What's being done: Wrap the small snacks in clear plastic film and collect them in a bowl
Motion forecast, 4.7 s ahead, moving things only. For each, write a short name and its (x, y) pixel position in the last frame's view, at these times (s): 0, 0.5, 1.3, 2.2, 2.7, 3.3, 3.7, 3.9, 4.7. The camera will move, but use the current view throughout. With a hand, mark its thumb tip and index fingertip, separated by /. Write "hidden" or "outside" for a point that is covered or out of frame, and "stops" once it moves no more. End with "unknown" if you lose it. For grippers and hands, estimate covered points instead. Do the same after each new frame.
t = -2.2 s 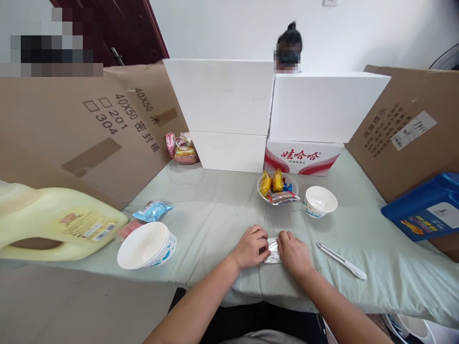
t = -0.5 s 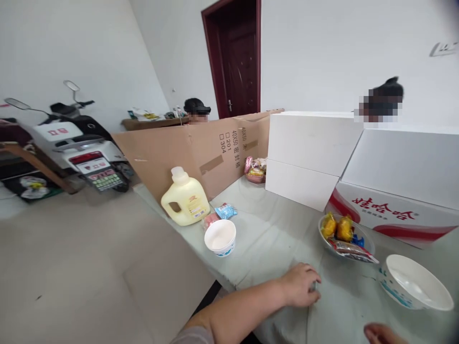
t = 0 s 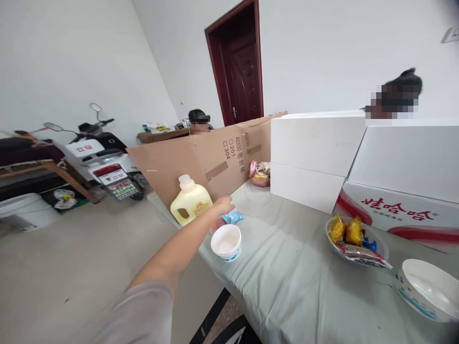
clear plastic film: (232, 217) (299, 216) (338, 320) (344, 322) (340, 310) (333, 307) (333, 329) (335, 333) (335, 343)
light blue snack packet: (232, 217) (299, 218) (340, 309) (346, 308) (336, 296) (330, 297) (329, 301) (329, 301) (337, 306)
red and beige snack packet: hidden (299, 207) (339, 328) (343, 329) (339, 314) (333, 323) outside outside outside
left hand: (238, 205)/(237, 200) (298, 228)/(300, 209) (326, 327)/(327, 303) (328, 294)/(331, 299) (292, 275)/(290, 266) (309, 295)/(314, 291) (297, 340)/outside outside (313, 307)/(316, 286)

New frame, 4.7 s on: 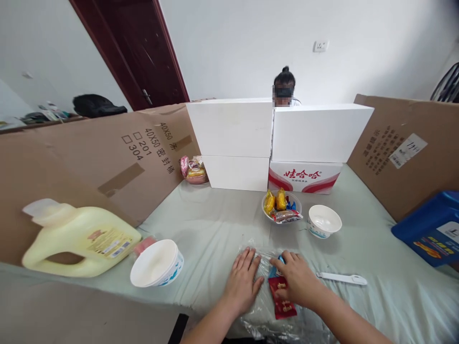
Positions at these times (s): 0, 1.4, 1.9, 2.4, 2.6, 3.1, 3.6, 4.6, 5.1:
clear plastic film: (276, 296) (284, 290) (284, 290) (284, 290) (284, 290) (259, 287) (265, 282) (271, 295) (276, 295)
light blue snack packet: (277, 265) hidden (297, 198) (296, 199) stops
right hand: (279, 296)/(270, 263) (289, 188)/(293, 182) (294, 191)/(299, 187) (285, 196)/(288, 192) (287, 192)/(287, 185) (272, 306)/(266, 275) (270, 271)/(281, 241) (316, 290)/(311, 290) (320, 301)/(316, 285)

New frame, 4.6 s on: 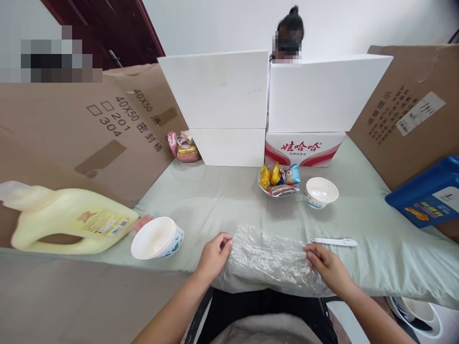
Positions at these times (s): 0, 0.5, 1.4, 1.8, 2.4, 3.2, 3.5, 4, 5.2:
clear plastic film: (268, 260) (272, 259) (277, 254) (282, 258) (273, 247) (276, 249) (274, 248) (285, 268) (269, 247)
left hand: (230, 241)/(232, 240) (238, 238)/(239, 233) (276, 270)/(281, 245) (260, 259)/(261, 245) (235, 237)/(236, 241) (280, 278)/(278, 245) (270, 269)/(268, 240) (283, 269)/(284, 255) (261, 253)/(270, 251)
right hand: (309, 253)/(304, 253) (312, 261)/(309, 249) (290, 275)/(295, 244) (310, 286)/(300, 280) (310, 254)/(305, 250) (309, 246)/(308, 241) (286, 278)/(285, 246) (318, 306)/(306, 301) (268, 231)/(265, 227)

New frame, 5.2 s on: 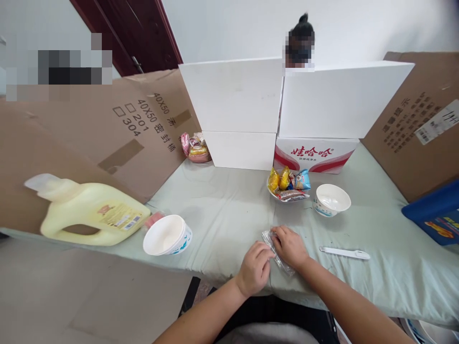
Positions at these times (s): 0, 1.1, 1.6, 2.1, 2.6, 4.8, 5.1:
clear plastic film: (278, 253) (288, 269) (279, 254) (278, 253) (276, 250) hidden hidden
left hand: (268, 258)/(278, 258) (282, 267)/(288, 258) (270, 257)/(278, 235) (275, 252)/(277, 245) (274, 255)/(277, 242) unknown
right hand: (275, 236)/(272, 232) (300, 293)/(287, 284) (284, 244)/(281, 245) (283, 244)/(283, 244) (282, 259)/(274, 251) unknown

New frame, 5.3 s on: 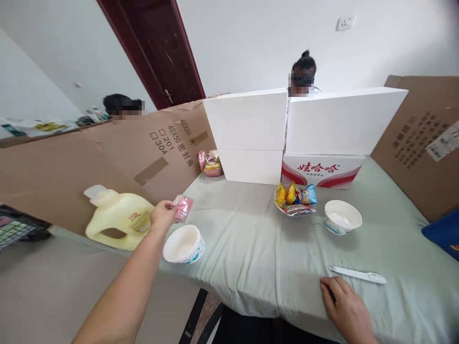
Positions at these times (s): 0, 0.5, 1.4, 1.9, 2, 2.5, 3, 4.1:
white utility knife: (357, 274) (357, 274) (358, 282) (368, 285) stops
clear plastic film: (182, 207) (290, 266) (292, 271) (284, 263) (285, 264) (285, 267) (280, 277) (268, 281)
bundle of pink snack sticks: (182, 207) (291, 267) (294, 271) (285, 263) (285, 264) (287, 266) (290, 266) (281, 264)
left hand: (179, 209)/(178, 208) (290, 276)/(296, 281) (283, 272)/(285, 257) (257, 249)/(256, 252) (250, 250)/(247, 249) (273, 266)/(278, 263) (283, 288)/(295, 283) (270, 324)/(266, 323)
right hand: (322, 286)/(321, 283) (338, 280)/(335, 270) (334, 278)/(332, 266) (325, 271)/(322, 268) (332, 277)/(328, 272) (309, 282)/(301, 268) (304, 323)/(300, 334) (287, 277)/(285, 261)

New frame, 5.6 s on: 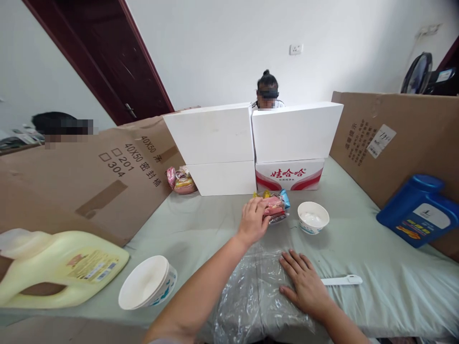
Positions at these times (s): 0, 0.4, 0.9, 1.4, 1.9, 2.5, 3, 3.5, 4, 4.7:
clear plastic film: (257, 296) (269, 292) (267, 292) (265, 294) (264, 288) (265, 268) stops
left hand: (269, 220)/(271, 209) (257, 276)/(257, 254) (264, 279)/(267, 257) (250, 266)/(252, 251) (203, 332)/(226, 314) (226, 258)/(228, 256) (227, 256)/(227, 259) (254, 266)/(257, 254) (268, 281)/(269, 254) (220, 286)/(229, 284)
right hand: (282, 288)/(279, 260) (288, 277)/(296, 252) (274, 275)/(276, 257) (281, 273)/(278, 255) (301, 310)/(292, 306) (299, 266)/(301, 251) (299, 262)/(293, 254) (298, 260)/(293, 254) (273, 273)/(272, 251) (302, 287)/(295, 280)

